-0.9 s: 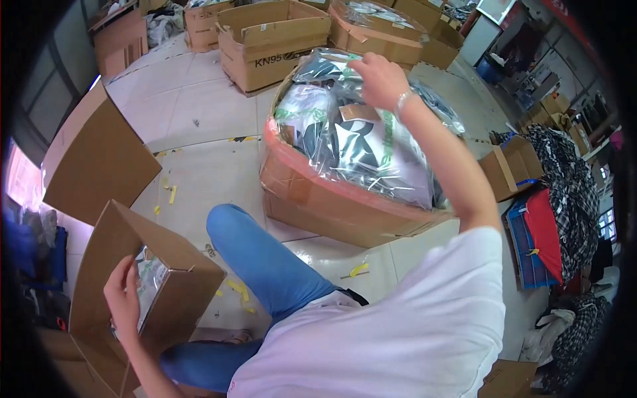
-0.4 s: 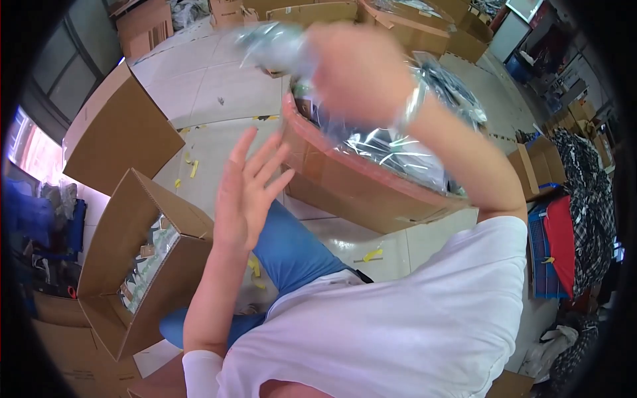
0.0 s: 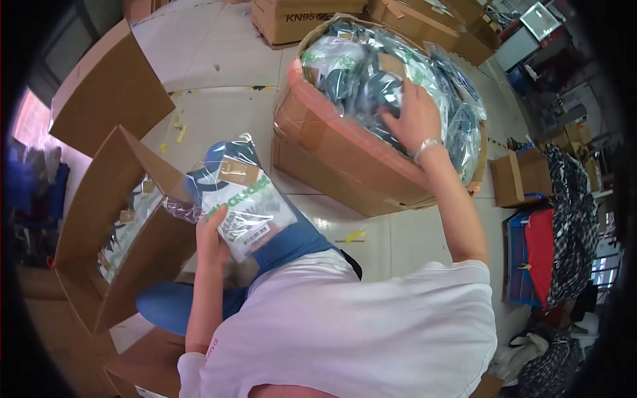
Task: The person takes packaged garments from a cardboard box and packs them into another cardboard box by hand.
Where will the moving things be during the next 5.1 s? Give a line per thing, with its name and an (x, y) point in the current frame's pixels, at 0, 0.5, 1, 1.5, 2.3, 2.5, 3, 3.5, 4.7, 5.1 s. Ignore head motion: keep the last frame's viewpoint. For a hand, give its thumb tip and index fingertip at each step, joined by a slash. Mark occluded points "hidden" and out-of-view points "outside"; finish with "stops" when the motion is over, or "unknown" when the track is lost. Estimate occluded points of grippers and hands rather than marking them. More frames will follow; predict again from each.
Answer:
bagged green and white garment: (237, 197) (227, 217) (184, 214) (95, 255) (120, 271) (119, 271) (113, 271) stops
bagged green and white garment: (386, 92) (251, 177) (218, 255) (105, 274) hidden hidden hidden hidden hidden hidden
bagged green and white garment: hidden hidden hidden hidden hidden hidden hidden (474, 128) (269, 226) (267, 226)
bagged green and white garment: hidden hidden hidden hidden hidden hidden hidden (410, 88) (416, 103) (369, 119)
left hand: (219, 208)/(222, 197) (206, 209)/(218, 201) (202, 221)/(193, 201) (87, 263)/(88, 253) (132, 272)/(110, 262) (134, 273)/(109, 264) (128, 253)/(119, 240) (107, 227)/(104, 217) (214, 237)/(228, 228) (245, 229)/(249, 221)
right hand: (386, 109)/(396, 83) (294, 182)/(277, 168) (256, 228)/(243, 229) (213, 167)/(203, 156) (206, 161)/(201, 151) (210, 158)/(202, 149) (234, 164)/(225, 154) (467, 142)/(478, 127) (429, 75)/(431, 78) (416, 84)/(403, 76)

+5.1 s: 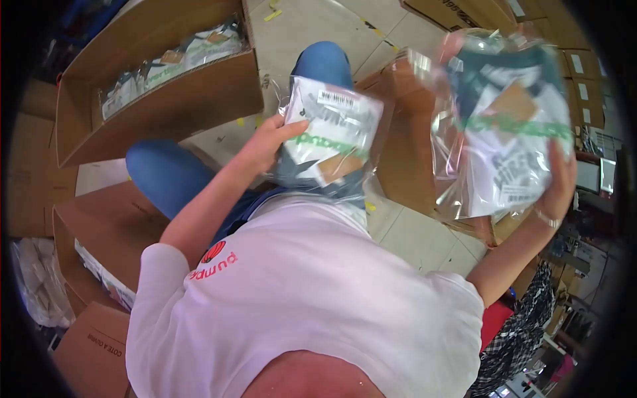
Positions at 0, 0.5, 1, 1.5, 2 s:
bagged green and white garment: (328, 137) (303, 171) (141, 60) hidden hidden
bagged green and white garment: (506, 127) (312, 99) (156, 13) (165, 86) (171, 76)
left hand: (306, 124)/(312, 121) (286, 130)/(293, 122) (107, 40)/(114, 31) (149, 102)/(141, 105) (173, 88)/(176, 60)
right hand: (543, 136)/(533, 121) (348, 117)/(357, 113) (320, 62)/(323, 52) (335, 56)/(336, 50) (350, 64)/(352, 60)

